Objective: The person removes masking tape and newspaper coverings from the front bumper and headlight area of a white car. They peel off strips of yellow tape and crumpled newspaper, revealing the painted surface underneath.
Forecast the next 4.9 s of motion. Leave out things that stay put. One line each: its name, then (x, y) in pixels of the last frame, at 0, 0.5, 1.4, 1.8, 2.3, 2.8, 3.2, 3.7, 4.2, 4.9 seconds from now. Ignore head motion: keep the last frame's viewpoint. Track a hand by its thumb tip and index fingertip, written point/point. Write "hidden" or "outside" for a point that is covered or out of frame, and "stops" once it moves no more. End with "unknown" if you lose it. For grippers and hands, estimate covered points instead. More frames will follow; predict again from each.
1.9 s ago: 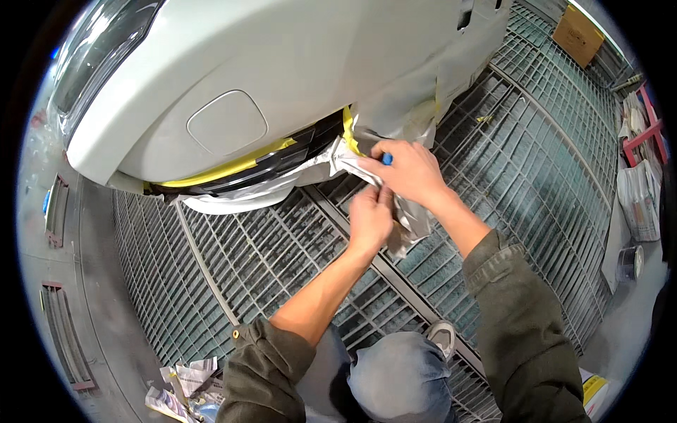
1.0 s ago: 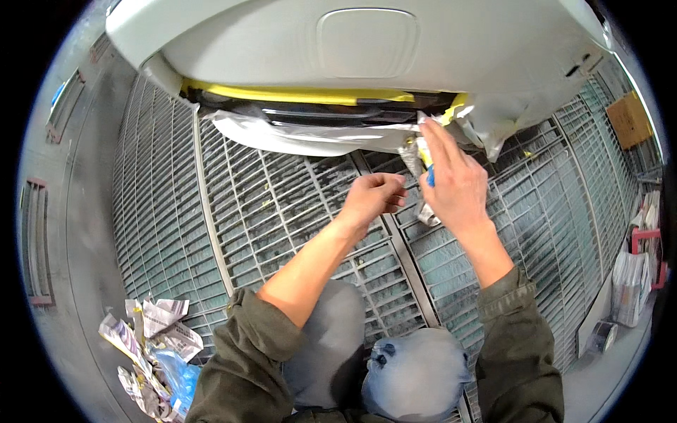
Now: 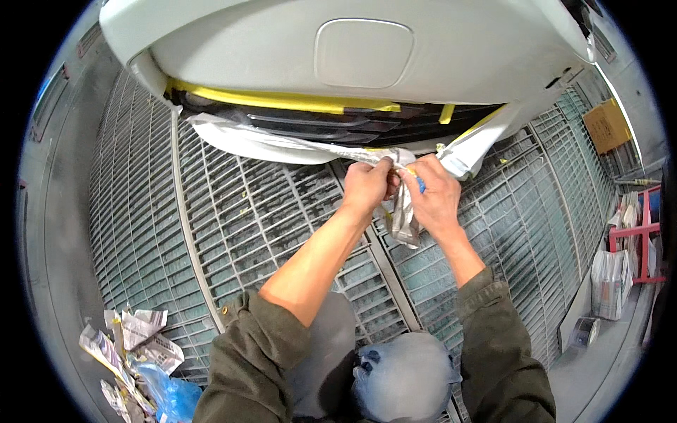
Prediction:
small blue-handled tool: (420, 184) (418, 194) (468, 221) (434, 219) (397, 220) (365, 220) (344, 220) hidden hidden hidden
crumpled taped newspaper piece: (403, 219) (407, 222) (449, 257) (414, 251) (369, 235) (369, 267) (357, 263) (339, 238) (331, 280) (227, 341)
large newspaper masking sheet with red print: (471, 148) (473, 153) (483, 163) (474, 168) (450, 181) (425, 182) (413, 181) (427, 179) (406, 194) (354, 218)
white masking paper strip with yellow tape: (301, 143) (302, 146) (291, 142) (292, 145) (287, 158) (269, 171) (258, 182) (288, 165) (263, 184) (214, 267)
left hand: (389, 159)/(396, 176) (385, 167)/(394, 179) (366, 172)/(372, 179) (357, 181)/(361, 190) (352, 190)/(354, 202) (326, 219)/(325, 238) (298, 242)/(294, 258) (294, 240)/(293, 251) (243, 223)/(243, 213) (221, 321)/(184, 282)
right hand: (405, 174)/(410, 172) (407, 180)/(413, 176) (455, 221)/(455, 204) (416, 224)/(419, 202) (375, 201)/(371, 197) (357, 231)/(358, 228) (333, 229)/(339, 213) (313, 203)/(318, 194) (296, 284)/(289, 270) (205, 294)/(213, 298)

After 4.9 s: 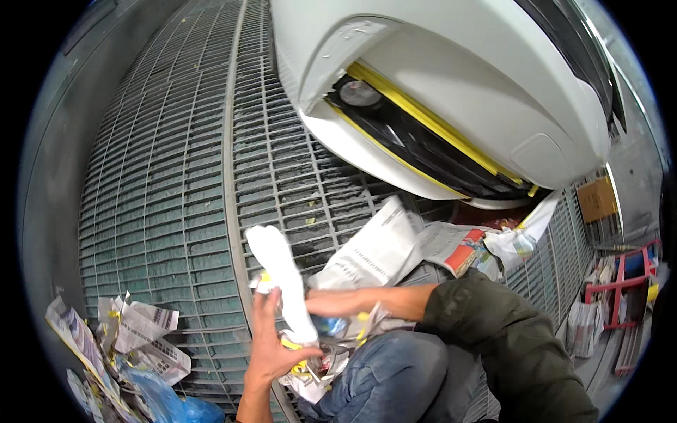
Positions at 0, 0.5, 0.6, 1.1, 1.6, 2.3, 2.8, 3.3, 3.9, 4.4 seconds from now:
crumpled taped newspaper piece: (323, 360) (295, 350) (281, 357) (277, 314) (525, 296) (530, 298) (559, 253) hidden hidden hidden
large newspaper masking sheet with red print: (460, 249) (487, 248) (479, 253) (524, 245) (522, 260) (515, 257) (543, 235) (552, 233) (554, 206) (556, 198)
white masking paper strip with yellow tape: (280, 275) (282, 306) (271, 309) (274, 299) hidden hidden hidden hidden hidden hidden
left hand: (317, 338)/(276, 291) (277, 354)/(267, 332) (253, 362)/(244, 344) (260, 335)/(256, 305) (535, 286)/(521, 274) (533, 284)/(523, 281) (561, 241)/(547, 240) (561, 199)/(557, 196) (561, 205)/(558, 205) (564, 204)/(561, 205)
right hand: (296, 307)/(290, 311) (371, 293)/(366, 271) (424, 269)/(420, 240) (509, 289)/(515, 286) (525, 296)/(526, 282) (568, 266)/(567, 257) (550, 268)/(549, 268) (550, 280)/(544, 278) (540, 160)/(530, 159) (538, 161)/(534, 165)

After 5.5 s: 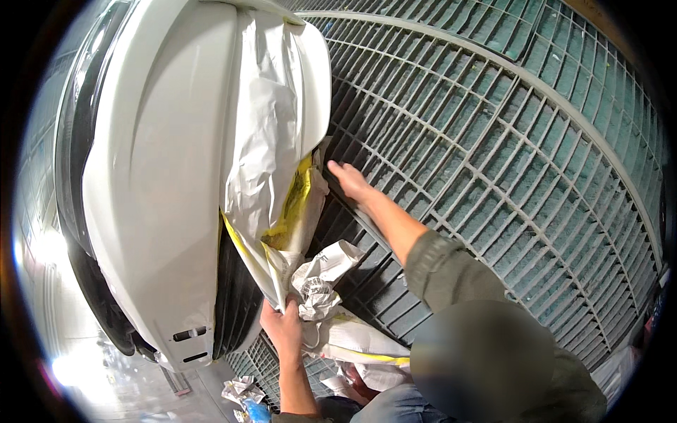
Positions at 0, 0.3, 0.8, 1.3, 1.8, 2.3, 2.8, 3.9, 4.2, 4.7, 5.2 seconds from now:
large newspaper masking sheet with red print: (307, 291) (304, 295) (312, 288) (324, 264) (342, 276) (368, 245) (414, 144) (443, 117) (449, 153) (433, 232) (438, 369)
paper scrap bunched with yellow tape: hidden hidden hidden hidden hidden hidden (252, 133) (252, 133) (252, 133) (252, 133) (256, 155)
left hand: (291, 299)/(287, 292) (291, 301)/(289, 295) (302, 296)/(298, 286) (346, 281)/(337, 264) (367, 253)/(379, 232) (300, 187)/(313, 189) (364, 89)/(376, 95) (538, 50)/(533, 58) (574, 78)/(540, 46) (520, 222)/(513, 223) (435, 362)/(429, 359)
right hand: (333, 165)/(328, 173) (324, 177)/(331, 183) (337, 274)/(345, 267) (309, 256)/(312, 243) (380, 200)/(382, 198) (405, 191)/(416, 193) (507, 159)/(500, 154) outside (527, 15)/(520, 28) (522, 167)/(503, 156) (274, 159)/(280, 154)

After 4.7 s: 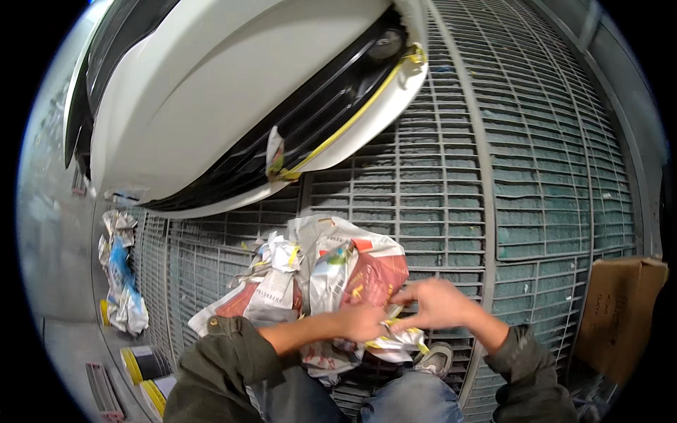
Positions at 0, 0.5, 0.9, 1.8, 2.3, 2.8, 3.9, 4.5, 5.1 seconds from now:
large newspaper masking sheet with red print: (323, 291) (255, 349) (247, 337) (238, 327) (244, 328) (242, 325) (241, 321) (245, 298) (295, 267)
paper scrap bunched with yellow tape: (276, 153) (265, 168) (329, 247) (265, 197) (307, 205) (368, 259) (502, 216) (564, 203) (573, 228)
long narrow yellow tape strip: (354, 118) (354, 118) (354, 118) (346, 132) (353, 136) (371, 116) (438, 115) (506, 91) (522, 100)
left hand: (373, 336)/(372, 329) (260, 345)/(259, 338) (259, 324)/(249, 298) (276, 318)/(265, 301) (264, 297)/(260, 287) (287, 296)/(286, 282) (248, 337)/(247, 335) (262, 320)/(263, 306) (371, 239)/(367, 233)
right hand: (392, 329)/(399, 307) (278, 161)/(287, 160) (341, 247)/(349, 243) (298, 176)/(304, 179) (340, 192)/(343, 197) (398, 241)/(401, 243) (482, 179)/(485, 201) (520, 180)/(528, 192) (552, 221)/(561, 232)

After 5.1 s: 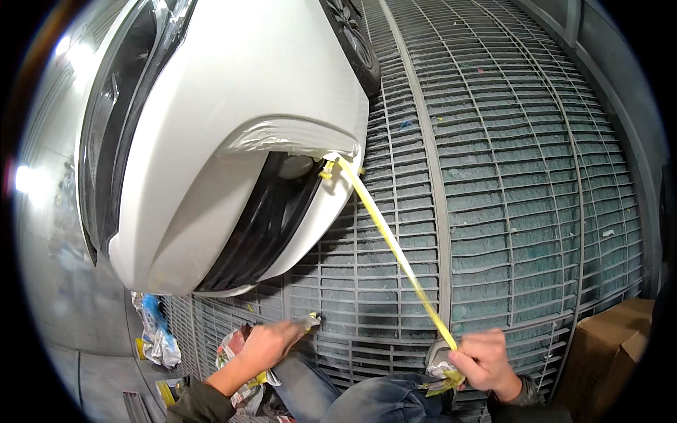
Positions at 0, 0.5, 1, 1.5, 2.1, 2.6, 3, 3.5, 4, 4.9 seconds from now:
paper scrap bunched with yellow tape: (444, 379) (457, 378) (469, 372) (405, 270) (334, 245) (463, 263) (494, 259) (488, 257) (427, 256) (475, 271)
long narrow yellow tape strip: (397, 252) (402, 263) (448, 317) (434, 287) hidden hidden hidden hidden hidden hidden
paint-coated tape strip: (301, 148) (325, 152) (311, 153) (279, 200) (256, 199) (483, 278) (503, 248) hidden hidden hidden
paint-coated yellow tape strip: (296, 132) (296, 132) (296, 132) (296, 132) (296, 132) (296, 132) (283, 130) (340, 147) (427, 225) hidden
left hand: (300, 339)/(301, 332) (338, 165)/(352, 175) (325, 167)/(330, 174) (330, 252)/(337, 263) (354, 267)/(362, 273) (414, 272)/(429, 271) (266, 147)/(255, 149) (360, 174)/(357, 174) (455, 280)/(453, 275) (335, 149)/(341, 156)
right hand: (452, 350)/(465, 357) (468, 358)/(455, 351) (487, 349)/(474, 346) (446, 290)/(434, 264) (338, 255)/(347, 247) (486, 279)/(475, 287) (509, 273)/(501, 291) (499, 266)/(489, 275) (457, 241)/(442, 252) (507, 252)/(492, 248)

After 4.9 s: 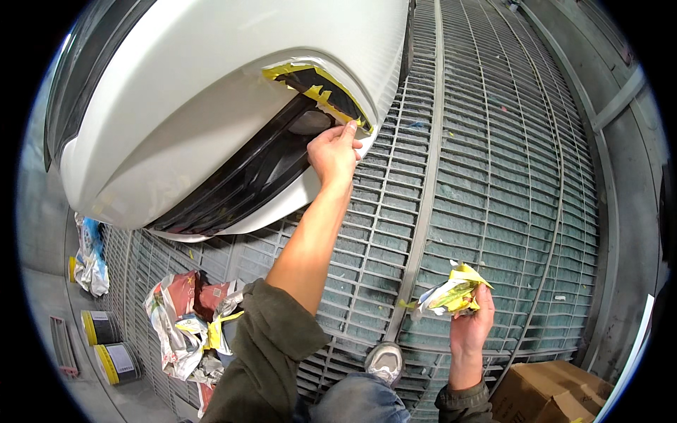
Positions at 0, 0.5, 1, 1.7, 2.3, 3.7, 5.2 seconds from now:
paper scrap bunched with yellow tape: (452, 293) (446, 295) (442, 302) (434, 302) (436, 329) (422, 308) (417, 311)
ragged yellow tape strip: (331, 107) (319, 131) (260, 171) (418, 301) hidden hidden hidden
left hand: (356, 123)/(356, 132) (319, 157)/(326, 164) (284, 208)/(287, 219) (380, 276)/(383, 282) (369, 154)/(372, 161) (407, 298)/(404, 293) (274, 88)/(264, 81)
right hand: (487, 286)/(473, 277) (477, 286)/(465, 279) (472, 295)/(460, 285) (455, 303)/(446, 294) (463, 310)/(447, 298) (432, 262)/(434, 279) (438, 278)/(432, 289)

